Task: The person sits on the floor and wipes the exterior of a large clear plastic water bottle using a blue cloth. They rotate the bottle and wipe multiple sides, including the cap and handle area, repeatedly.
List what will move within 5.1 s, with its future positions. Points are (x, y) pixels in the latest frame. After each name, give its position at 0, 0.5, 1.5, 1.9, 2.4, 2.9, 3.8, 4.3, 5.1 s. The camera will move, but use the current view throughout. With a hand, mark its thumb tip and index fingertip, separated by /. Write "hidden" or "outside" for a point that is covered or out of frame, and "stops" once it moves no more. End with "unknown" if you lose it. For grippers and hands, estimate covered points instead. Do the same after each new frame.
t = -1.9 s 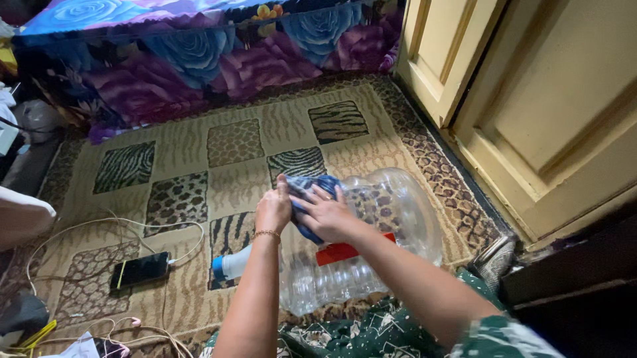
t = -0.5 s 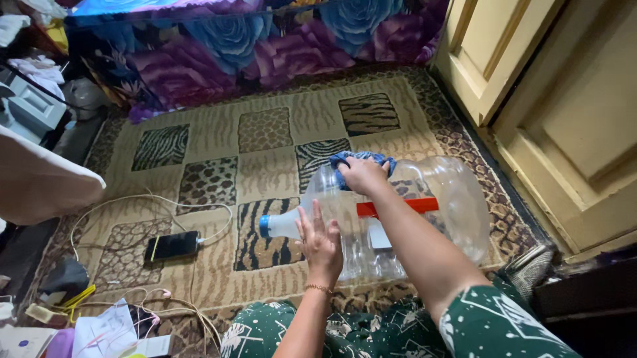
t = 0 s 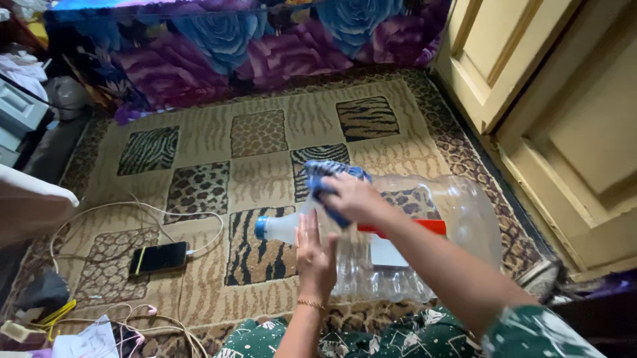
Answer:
large clear plastic water bottle: (390, 237) (389, 253) (384, 242) (391, 246) (385, 244) (384, 245) (384, 244) (383, 238) (384, 234)
blue patterned cloth: (333, 187) (399, 186) (386, 214) (357, 264) (337, 206) (407, 214) (420, 183) (393, 239) (369, 239)
left hand: (334, 235)/(313, 209) (354, 251)/(311, 225) (333, 201)/(315, 189) (313, 190)/(310, 181) (304, 182)/(311, 187) (337, 207)/(321, 190) (336, 217)/(322, 200) (337, 190)/(326, 180) (335, 185)/(325, 179)
right hand: (328, 197)/(324, 187) (391, 184)/(399, 186) (368, 214)/(375, 210) (350, 303)/(344, 274) (329, 221)/(330, 197) (387, 221)/(395, 208) (405, 176)/(414, 171) (366, 274)/(373, 237) (352, 275)/(351, 247)

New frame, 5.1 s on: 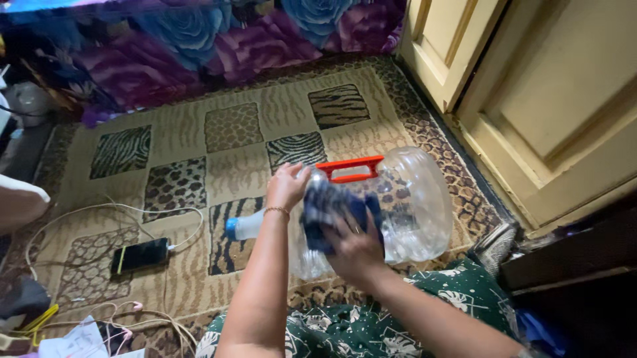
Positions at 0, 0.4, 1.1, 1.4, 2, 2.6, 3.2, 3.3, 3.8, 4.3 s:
large clear plastic water bottle: (356, 213) (354, 207) (367, 212) (364, 207) (365, 208) (353, 195) (352, 220) (354, 221) (352, 216) (358, 228)
blue patterned cloth: (338, 214) (318, 176) (343, 239) (323, 179) (347, 240) (322, 165) (343, 237) (355, 255) (353, 179) (377, 199)
left hand: (307, 170)/(298, 165) (313, 231)/(281, 208) (301, 194)/(291, 178) (295, 197)/(289, 178) (308, 190)/(287, 177) (300, 190)/(284, 169) (292, 181)/(279, 174) (301, 183)/(283, 174) (336, 175)/(314, 150) (401, 239)/(400, 207)
right hand: (325, 249)/(322, 223) (305, 180)/(309, 167) (337, 269)/(327, 243) (311, 191)/(313, 177) (344, 270)/(331, 245) (309, 167)/(320, 159) (343, 273)/(331, 247) (351, 285)/(344, 258) (329, 166)/(325, 157) (394, 170)/(396, 160)

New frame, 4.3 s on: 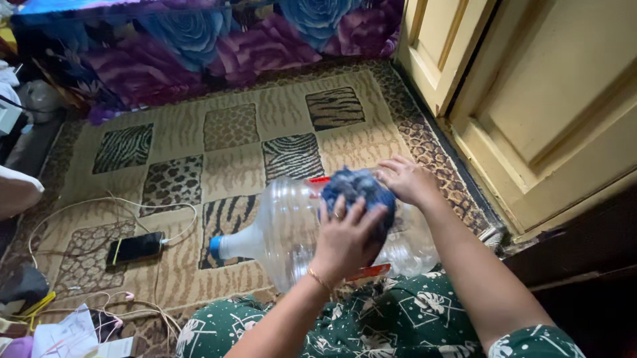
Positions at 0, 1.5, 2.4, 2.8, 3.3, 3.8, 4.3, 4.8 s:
large clear plastic water bottle: (343, 229) (339, 220) (343, 218) (341, 214) (329, 209) stops
blue patterned cloth: (358, 201) (330, 201) (363, 227) (344, 176) (369, 194) (367, 166) (350, 184) (328, 173)
left hand: (380, 240)/(380, 209) (352, 226)/(345, 204) (373, 273)/(384, 240) (368, 183)/(358, 165) (394, 215)/(385, 187) (388, 164)/(379, 159) (372, 194)/(365, 174) (349, 174)/(339, 163)
right hand: (379, 173)/(382, 163) (387, 164)/(386, 160) (387, 161)/(388, 160) (391, 160)/(389, 157) (405, 159)/(397, 153) (403, 162)/(392, 156) (384, 160)/(392, 150) (368, 160)/(372, 152)

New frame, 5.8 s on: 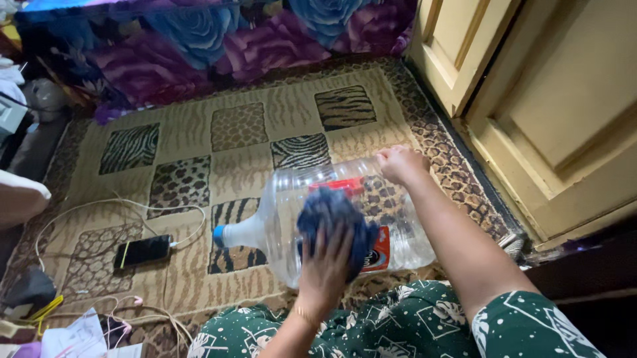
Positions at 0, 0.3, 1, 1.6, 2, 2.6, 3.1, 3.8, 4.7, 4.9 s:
blue patterned cloth: (334, 229) (303, 199) (311, 241) (309, 174) (329, 183) (332, 246) (307, 175) (354, 198) (334, 223) (314, 187)
left hand: (347, 269)/(348, 230) (327, 217)/(311, 191) (327, 271)/(326, 239) (333, 170)/(319, 172) (309, 178)/(296, 163) (288, 175)/(283, 166) (284, 190)/(279, 178) (293, 194)/(282, 179) (292, 193)/(283, 178) (292, 201)/(282, 186)
right hand: (380, 156)/(379, 156) (384, 161)/(380, 158) (380, 160)/(378, 156) (382, 160)/(381, 156) (341, 151)/(337, 137) (333, 270)/(321, 256) (290, 169)/(311, 168) (347, 213)/(347, 187) (316, 248)/(317, 219) (299, 190)/(313, 184)

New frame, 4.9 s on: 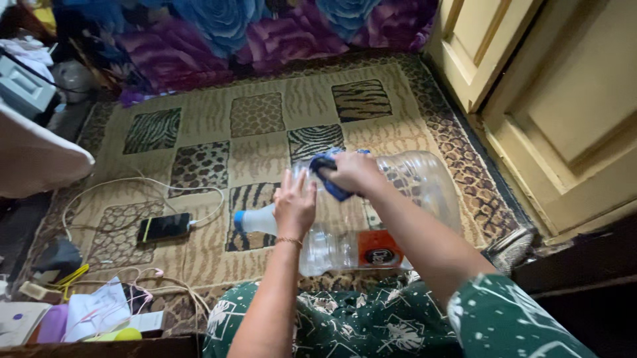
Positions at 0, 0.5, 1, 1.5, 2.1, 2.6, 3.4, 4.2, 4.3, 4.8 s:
large clear plastic water bottle: (365, 212) (364, 208) (363, 204) (366, 207) (359, 209) (359, 206) (348, 210) (344, 208) (342, 199) (341, 199)
blue patterned cloth: (333, 172) (334, 252) (312, 162) (364, 219) (367, 177) (398, 154) (408, 220) (397, 167) (401, 184) (386, 152)
left hand: (313, 183)/(304, 170) (295, 153)/(297, 154) (286, 158)/(291, 159) (323, 174)/(298, 158) (313, 172)/(303, 160) (315, 173)/(306, 158) (367, 179)/(357, 157) (363, 169)/(355, 151) (358, 155)/(350, 141) (352, 153)/(351, 138)
right hand: (320, 173)/(332, 169) (338, 274)/(315, 254) (300, 155)/(316, 161) (351, 252)/(347, 221) (360, 199)/(358, 172) (379, 154)/(391, 144) (404, 242)/(405, 214) (388, 171)/(392, 153) (392, 212)/(395, 181) (375, 156)/(385, 145)

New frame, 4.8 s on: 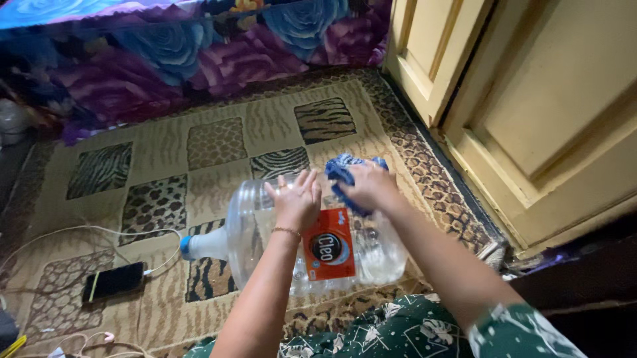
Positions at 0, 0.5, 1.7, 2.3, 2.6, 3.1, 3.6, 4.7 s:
large clear plastic water bottle: (309, 234) (313, 234) (336, 248) (340, 251) (339, 251) (340, 244) (340, 242) (346, 238)
blue patterned cloth: (351, 179) (343, 176) (322, 191) (306, 222) (296, 202) (334, 259) (336, 217) (311, 273)
left hand: (316, 185)/(314, 169) (277, 222)/(266, 203) (280, 220)/(265, 203) (273, 217)/(273, 205) (271, 215)/(273, 205) (291, 213)/(276, 193) (291, 207)/(277, 193) (272, 201)/(268, 190)
right hand: (340, 186)/(350, 172) (332, 172)/(348, 172) (311, 191)/(322, 189) (290, 241)/(295, 212) (289, 200)/(288, 187) (328, 301)/(322, 263) (317, 233)/(322, 201) (309, 306)/(292, 273)

